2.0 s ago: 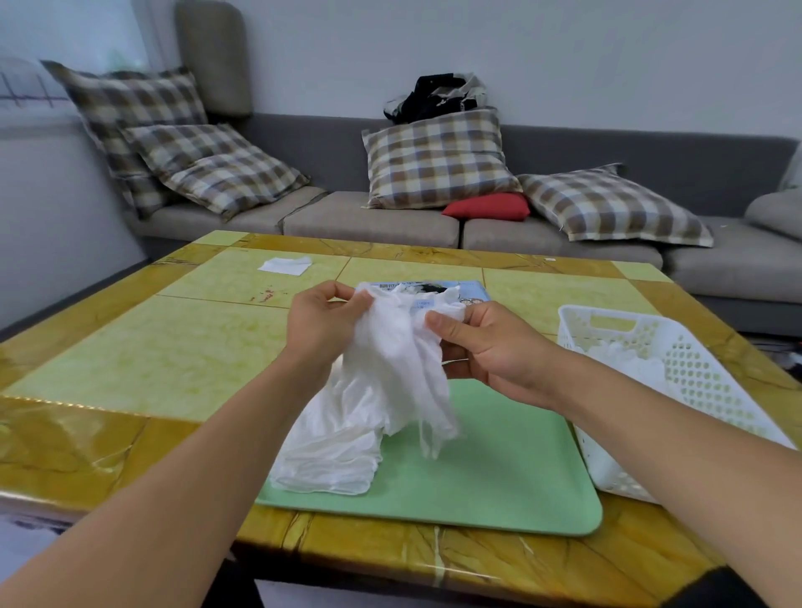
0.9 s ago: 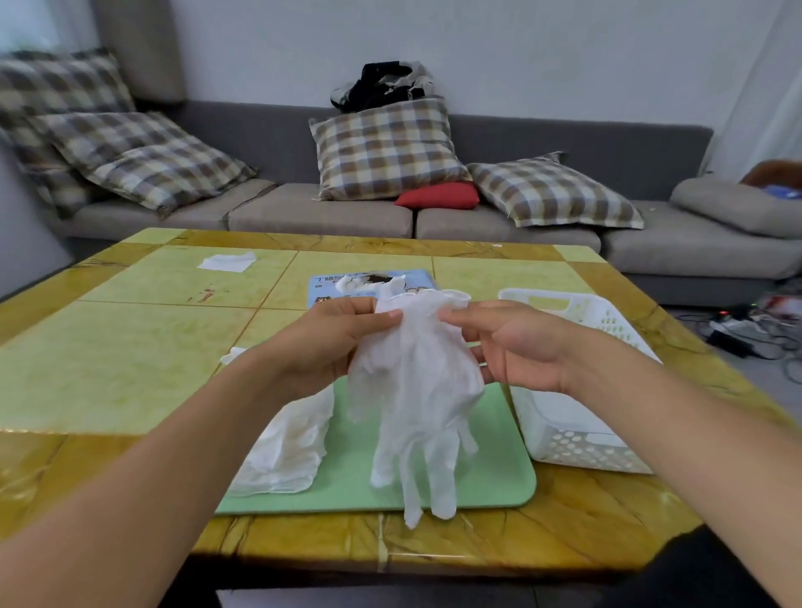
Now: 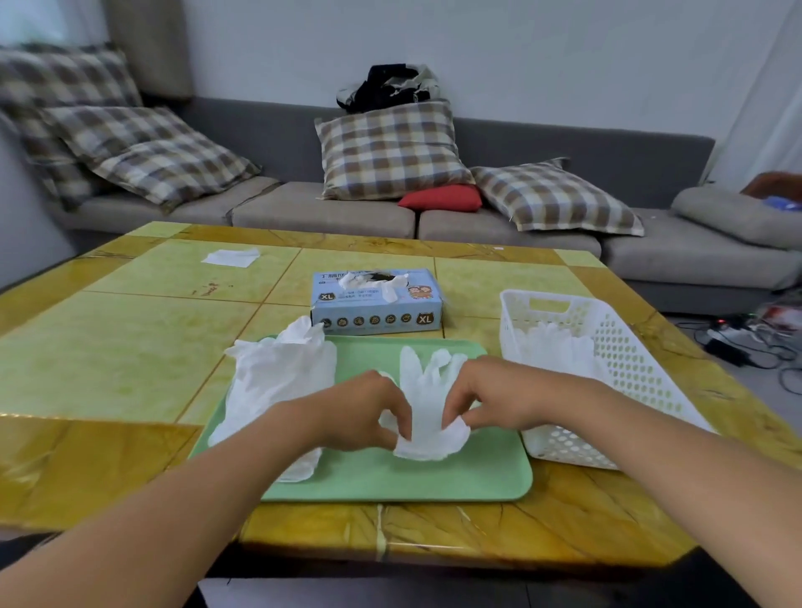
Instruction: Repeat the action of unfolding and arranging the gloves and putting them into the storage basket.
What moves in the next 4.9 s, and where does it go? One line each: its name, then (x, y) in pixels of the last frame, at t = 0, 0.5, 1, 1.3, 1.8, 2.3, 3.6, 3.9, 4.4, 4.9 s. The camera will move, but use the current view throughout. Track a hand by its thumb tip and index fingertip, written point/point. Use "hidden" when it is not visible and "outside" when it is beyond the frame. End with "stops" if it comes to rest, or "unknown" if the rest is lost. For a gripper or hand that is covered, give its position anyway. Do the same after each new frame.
white disposable glove: (426, 411) (436, 432) (433, 428) (432, 429) (434, 423) (429, 428) stops
white disposable glove: (278, 374) (278, 374) (278, 374) (278, 374) (278, 374) (278, 374) (364, 339) (406, 324) (420, 351) (453, 334)
left hand: (399, 442)/(407, 438) (419, 405)/(418, 394) (413, 420)/(416, 373) (420, 418)/(408, 385) (435, 441)/(419, 358) (429, 408)/(414, 333) (346, 353)/(368, 352) (387, 313)/(394, 338) (406, 337)/(410, 350) (384, 281)/(407, 334)
right hand: (460, 420)/(443, 425) (446, 357)/(436, 349) (434, 361)/(420, 346) (432, 354)/(420, 352) (471, 378)/(470, 362) (464, 342)/(447, 330) (377, 299)/(355, 309) (411, 299)/(400, 307) (475, 290)/(479, 267) (442, 283)/(446, 301)

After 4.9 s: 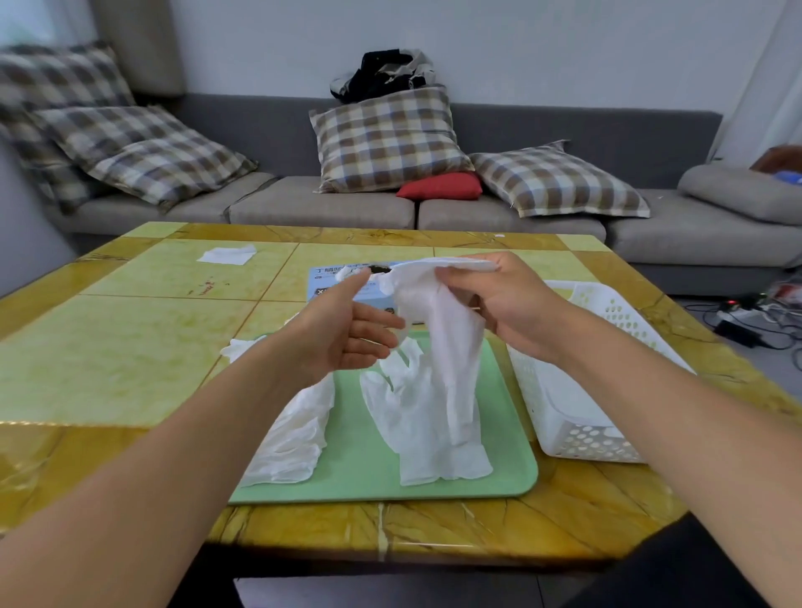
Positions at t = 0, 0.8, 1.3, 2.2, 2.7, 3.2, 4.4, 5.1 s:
white disposable glove: (449, 326) (424, 330) (431, 394) (426, 373) (431, 411) stops
left hand: (377, 273)/(403, 327) (398, 270)/(414, 294) (409, 329)/(409, 333) (410, 413)/(413, 408) (410, 458)/(418, 440) (396, 370)/(384, 357) (376, 343)/(372, 329) (367, 367)/(389, 329)
right hand: (436, 273)/(441, 292) (456, 268)/(441, 271) (435, 329)/(423, 334) (451, 404)/(444, 402) (442, 448)/(452, 446) (425, 348)/(447, 348) (434, 350)/(450, 349) (387, 363)/(394, 338)

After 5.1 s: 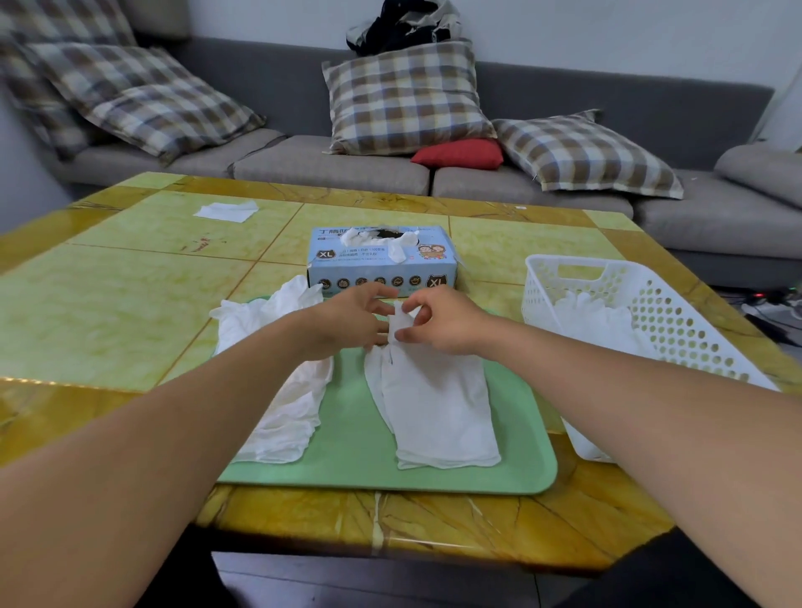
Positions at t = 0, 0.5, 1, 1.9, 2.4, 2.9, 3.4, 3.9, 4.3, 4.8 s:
white disposable glove: hidden hidden hidden hidden (472, 352) (717, 231) (668, 251) (649, 324) (649, 367) hidden
white disposable glove: (435, 395) (436, 394) (437, 395) (440, 392) (464, 344) (681, 227) (658, 247) (647, 320) (650, 364) hidden
left hand: (371, 340)/(397, 300) (406, 358)/(401, 301) (388, 382)/(403, 321) (402, 434)/(427, 417) (443, 296)/(446, 292) (709, 86)/(714, 90) (673, 142)/(662, 151) (628, 348)/(630, 341) (656, 385)/(638, 377) (335, 297)/(344, 293)
right hand: (393, 337)/(402, 310) (407, 343)/(409, 313) (408, 353)/(401, 312) (493, 435)/(461, 422) (487, 294)/(458, 298) (756, 125)/(699, 131) (721, 142)/(696, 151) (673, 368)/(674, 359) (651, 390)/(639, 360) (439, 318)/(437, 303)

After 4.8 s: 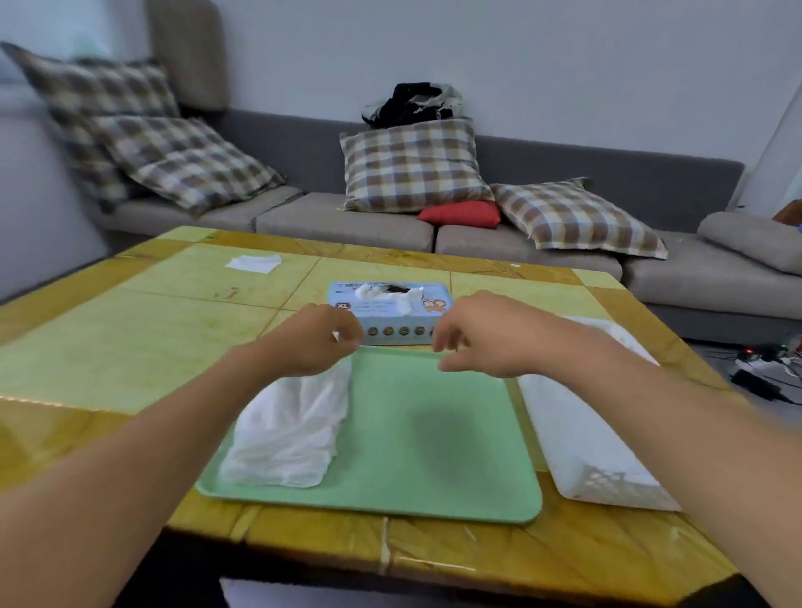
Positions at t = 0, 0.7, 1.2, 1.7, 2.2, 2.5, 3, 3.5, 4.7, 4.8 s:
white disposable glove: (294, 414) (321, 375) (417, 420) (421, 406) (392, 356) (448, 310) (413, 362) (408, 374) (442, 360) (439, 379)
white disposable glove: hidden (295, 378) (404, 423) (415, 412) (375, 396) (308, 380) (319, 411) stops
left hand: (352, 344)/(359, 341) (296, 419)/(312, 353) (328, 395)/(334, 339) (437, 346)/(438, 329) (357, 303)/(350, 339) (273, 330)/(249, 353) (446, 363)/(443, 333) (400, 297)/(418, 312) (421, 324)/(402, 287) (437, 341)/(428, 332)
right hand: (438, 365)/(437, 352) (352, 370)/(356, 379) (421, 342)/(420, 349) (422, 327)/(416, 332) (423, 314)/(412, 319) (480, 267)/(472, 269) (438, 291)/(416, 298) (435, 327)/(431, 330) (452, 310)/(434, 313) (449, 316)/(423, 324)

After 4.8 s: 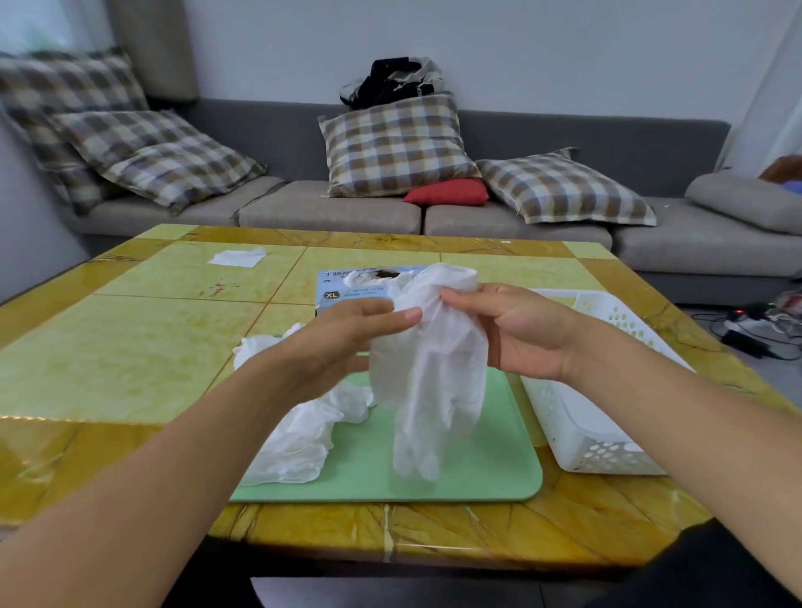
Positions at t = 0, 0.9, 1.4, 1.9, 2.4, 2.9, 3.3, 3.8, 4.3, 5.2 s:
white disposable glove: (432, 364) (422, 389) (424, 429) stops
white disposable glove: (313, 411) (313, 411) (313, 411) (306, 383) (369, 337) (416, 331) (429, 332) (407, 335) (409, 327) (431, 371)
left hand: (429, 324)/(420, 316) (401, 438)/(410, 427) (385, 449)/(421, 465) (307, 385)/(309, 372) (350, 299)/(383, 304) (377, 339)/(381, 336) (415, 321)/(409, 288) (373, 272)/(367, 301) (432, 294)/(439, 302) (411, 300)/(418, 310)
right hand: (440, 297)/(414, 308) (459, 424)/(448, 422) (430, 429)/(418, 384) (406, 388)/(402, 363) (372, 352)/(365, 327) (449, 310)/(443, 296) (439, 297)/(425, 284) (419, 286)/(422, 302) (412, 338)/(384, 319) (447, 299)/(440, 308)

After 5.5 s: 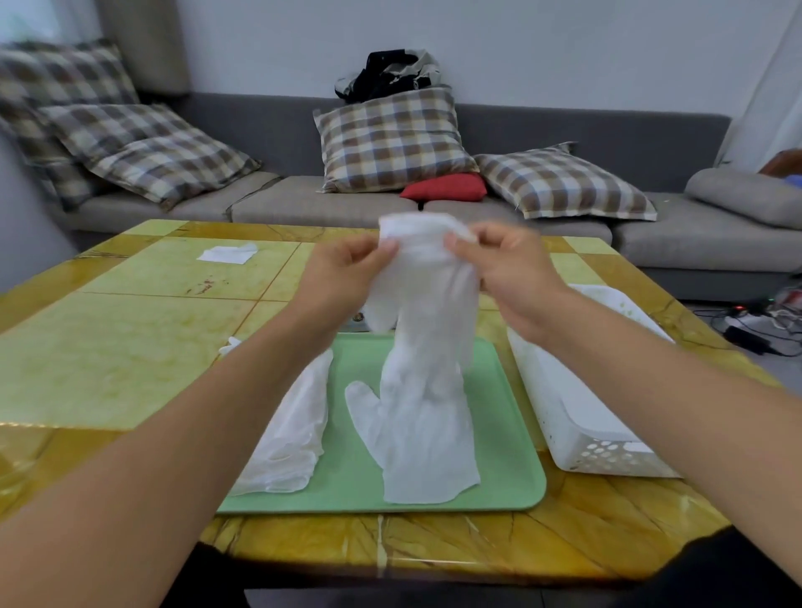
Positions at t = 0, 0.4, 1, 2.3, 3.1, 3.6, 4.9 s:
white disposable glove: (424, 432) (424, 432) (424, 432) (412, 356) (545, 328) (643, 319) (603, 395)
white disposable glove: (429, 295) (416, 373) (425, 417) (410, 352) (532, 320) (625, 313) (594, 390)
left hand: (394, 243)/(408, 250) (388, 410)/(404, 410) (402, 474)/(413, 469) (390, 286)/(414, 293) (552, 252)/(556, 266) (629, 214)/(622, 223) (585, 408)/(570, 368)
right hand: (445, 244)/(446, 251) (439, 397)/(435, 398) (459, 462)/(453, 448) (426, 335)/(413, 312) (595, 215)/(579, 210) (688, 221)/(667, 221) (611, 442)/(558, 357)

